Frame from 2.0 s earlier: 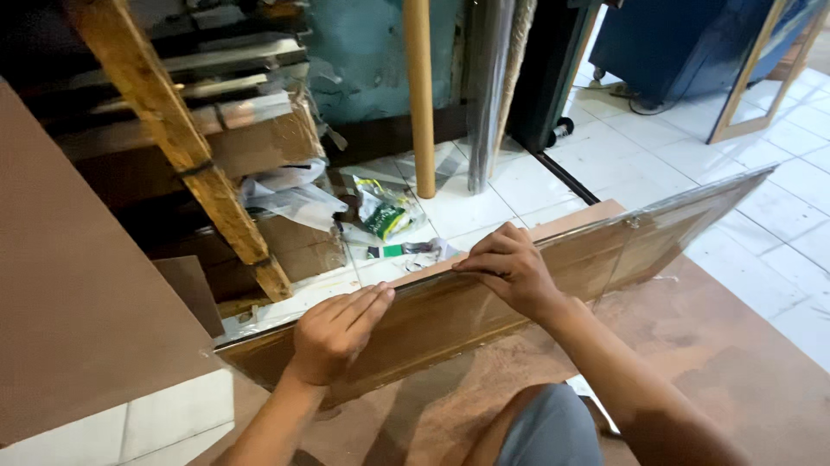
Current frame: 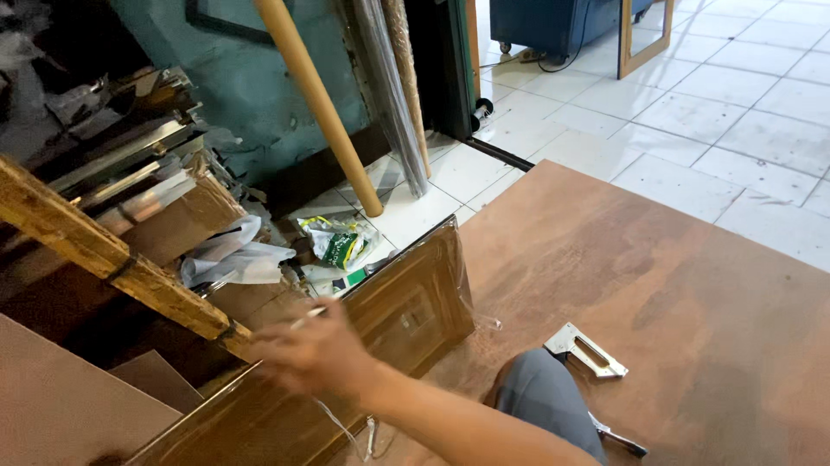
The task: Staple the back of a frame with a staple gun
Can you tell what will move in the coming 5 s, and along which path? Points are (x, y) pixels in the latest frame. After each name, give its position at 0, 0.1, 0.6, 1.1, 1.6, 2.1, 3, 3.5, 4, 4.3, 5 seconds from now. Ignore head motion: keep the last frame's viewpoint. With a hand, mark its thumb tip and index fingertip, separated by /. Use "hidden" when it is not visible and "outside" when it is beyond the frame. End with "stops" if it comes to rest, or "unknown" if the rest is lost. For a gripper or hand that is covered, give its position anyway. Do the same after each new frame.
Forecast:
plastic-wrapped framed tulip painting: (318, 382) (319, 377) (343, 363) (349, 355) (344, 349) (331, 355) (329, 363) (347, 356) (355, 351) (352, 353) (344, 361)
silver staple gun: (585, 352) (585, 352) (585, 352) (585, 352) (585, 352) (597, 363) (548, 277) (486, 265) (471, 261) (466, 264) (476, 305)
left hand: outside/(178, 422) (243, 419)/(240, 379) (439, 253)/(456, 232) (453, 240)/(458, 248) (477, 237)/(436, 191) (442, 228)/(435, 216) (450, 235)/(440, 215) (458, 227)/(446, 212) (459, 226)/(450, 213) (456, 226)/(447, 213) (451, 231)/(441, 212)
right hand: (260, 364)/(252, 350) (365, 311)/(355, 306) (452, 261)/(458, 248) (458, 258)/(456, 253) (436, 281)/(446, 257) (544, 344)/(555, 340) (540, 292)/(537, 291) (481, 264)/(489, 280) (455, 265)/(464, 278) (458, 262)/(466, 284) (473, 299)/(474, 316)

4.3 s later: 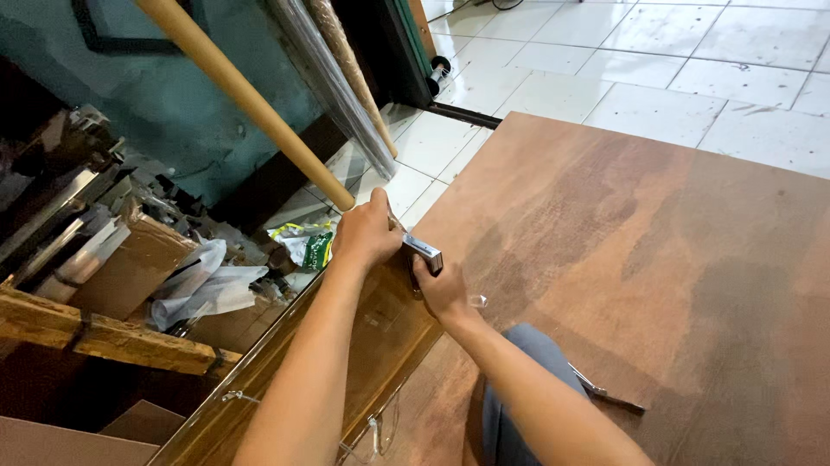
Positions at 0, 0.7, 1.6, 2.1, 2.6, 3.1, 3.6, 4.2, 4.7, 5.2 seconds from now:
plastic-wrapped framed tulip painting: (305, 388) (302, 395) (308, 395) (308, 398) (303, 398) (291, 399) (273, 394) (219, 453) outside outside
silver staple gun: (423, 259) (447, 295) (460, 314) (430, 293) (425, 288) (428, 285) (560, 282) (582, 313) (551, 305) (551, 305)
left hand: (394, 227)/(384, 214) (394, 232)/(381, 212) (416, 242)/(409, 247) (406, 250)/(395, 248) (400, 251)/(397, 253) (403, 258)/(413, 250) (329, 285)/(297, 268) (321, 310)/(295, 282) outside outside
right hand: (415, 257)/(429, 279) (440, 291)/(450, 304) (450, 313)/(445, 311) (422, 282)/(426, 298) (416, 281)/(425, 307) (425, 276)/(431, 295) (534, 297)/(552, 293) (511, 303)/(527, 278) (213, 428)/(159, 387) (234, 377)/(245, 351)

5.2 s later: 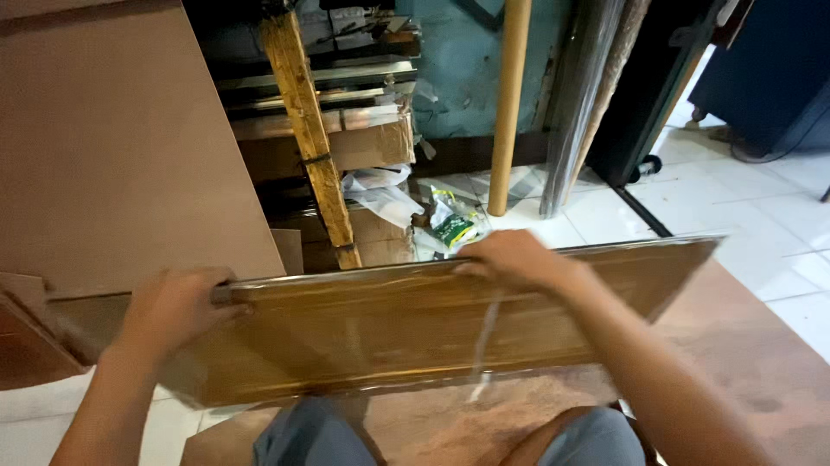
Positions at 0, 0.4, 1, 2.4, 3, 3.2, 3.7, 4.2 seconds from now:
plastic-wrapped framed tulip painting: (396, 326) (520, 299) (534, 281) stops
left hand: (249, 311)/(228, 293) (442, 270)/(433, 265) (480, 272)/(495, 248) (553, 250)/(560, 244) (567, 250)/(555, 250) (568, 249)/(555, 251) (552, 245)/(567, 250) (556, 242)/(558, 246)
right hand: (458, 272)/(462, 260) (643, 244)/(640, 240) (561, 249)/(561, 232) (577, 252)/(581, 248) stops

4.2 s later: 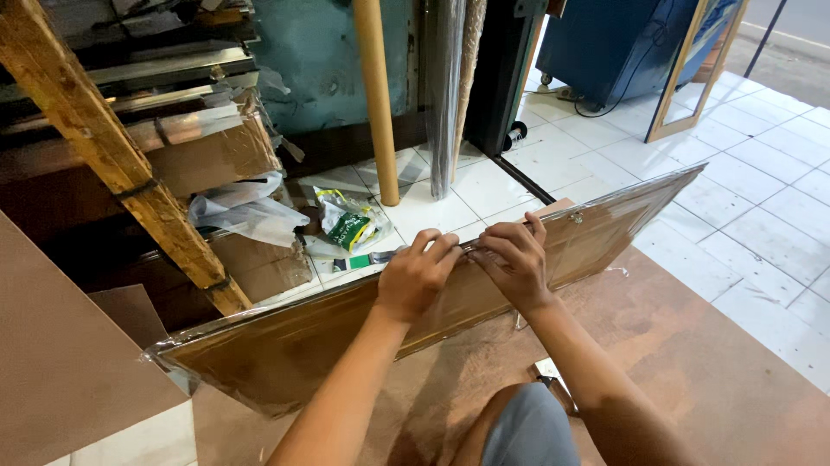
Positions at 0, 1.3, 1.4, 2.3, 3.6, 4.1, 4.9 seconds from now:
plastic-wrapped framed tulip painting: (441, 300) (447, 301) (449, 301) (440, 281) (443, 282) (441, 280) (450, 294)
silver staple gun: (554, 379) (554, 379) (554, 379) (554, 379) (470, 256) (469, 255) (528, 289)
left hand: (448, 249)/(452, 254) (458, 258)/(453, 261) (458, 259)/(452, 261) (458, 235)/(444, 236) (450, 228)/(443, 228) (450, 227)/(443, 228) (465, 262)/(453, 241)
right hand: (471, 250)/(477, 244) (486, 255)/(482, 224) (479, 257)/(480, 223) (537, 305)/(553, 302) (464, 266)/(466, 275) (463, 265)/(465, 276) (507, 275)/(506, 284)

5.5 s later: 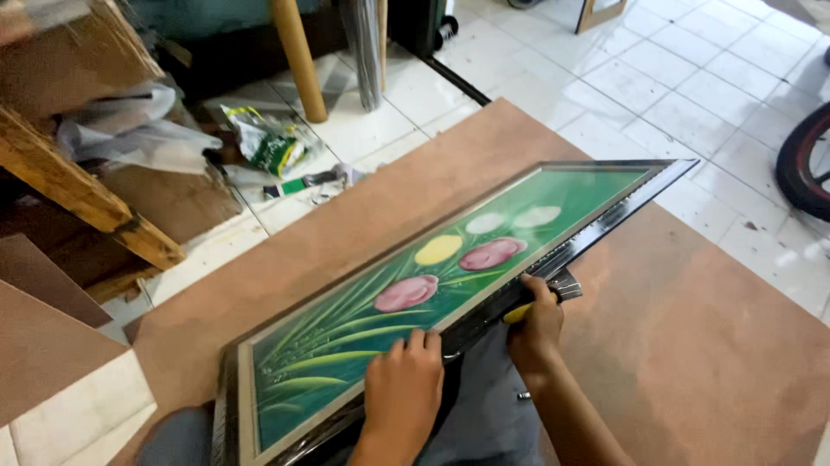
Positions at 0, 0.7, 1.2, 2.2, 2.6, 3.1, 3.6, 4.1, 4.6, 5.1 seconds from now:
plastic-wrapped framed tulip painting: (428, 282) (383, 243) (377, 199) (377, 187) (375, 184) (368, 176) (372, 172) (374, 172) (366, 174) (371, 170)
silver staple gun: (551, 293) (459, 231) (357, 339) (335, 323) stops
left hand: (436, 362)/(430, 340) (308, 254)/(311, 231) (279, 207)/(266, 208) (280, 196)/(296, 188) (306, 172)/(291, 161) (301, 158)/(305, 161) (299, 155)/(303, 162) (307, 146)/(304, 141) (301, 153)/(305, 153) (309, 120)/(301, 167)
right hand: (525, 276)/(525, 276) (439, 251)/(453, 234) (357, 346)/(354, 342) (341, 170)/(340, 173) (331, 162)/(324, 145) (325, 149)/(321, 146) (323, 148)/(324, 143) (327, 140)/(317, 137) (327, 143)/(323, 146) (329, 148)/(323, 147)

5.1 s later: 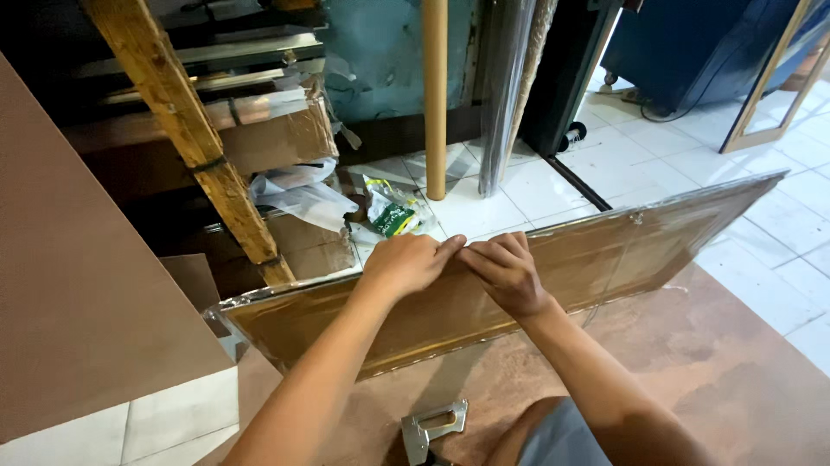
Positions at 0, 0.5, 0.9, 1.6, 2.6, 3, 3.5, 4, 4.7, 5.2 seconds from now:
plastic-wrapped framed tulip painting: (499, 287) (498, 287) (494, 282) (492, 280) (498, 281) (497, 285) (505, 296) (519, 299) (609, 308) (622, 299)
silver staple gun: (433, 427) (433, 427) (433, 427) (470, 294) (478, 267) (477, 275) (412, 443) (423, 453) stops
left hand: (457, 236)/(433, 268) (456, 238)/(432, 261) (453, 234)/(424, 250) (448, 236)/(433, 244) (454, 236)/(434, 252) (453, 242)/(437, 255) (418, 293)/(400, 256) (257, 347)/(257, 324) (398, 349)/(400, 324) (416, 311)/(421, 292)
right hand: (464, 257)/(459, 256) (469, 275)/(457, 258) (439, 404)/(441, 393) (456, 325)/(454, 310) (458, 269)/(460, 287) (465, 271)/(467, 291) (412, 443)/(407, 435) (514, 290)/(509, 264) (660, 246)/(648, 229) (519, 286)/(504, 261)

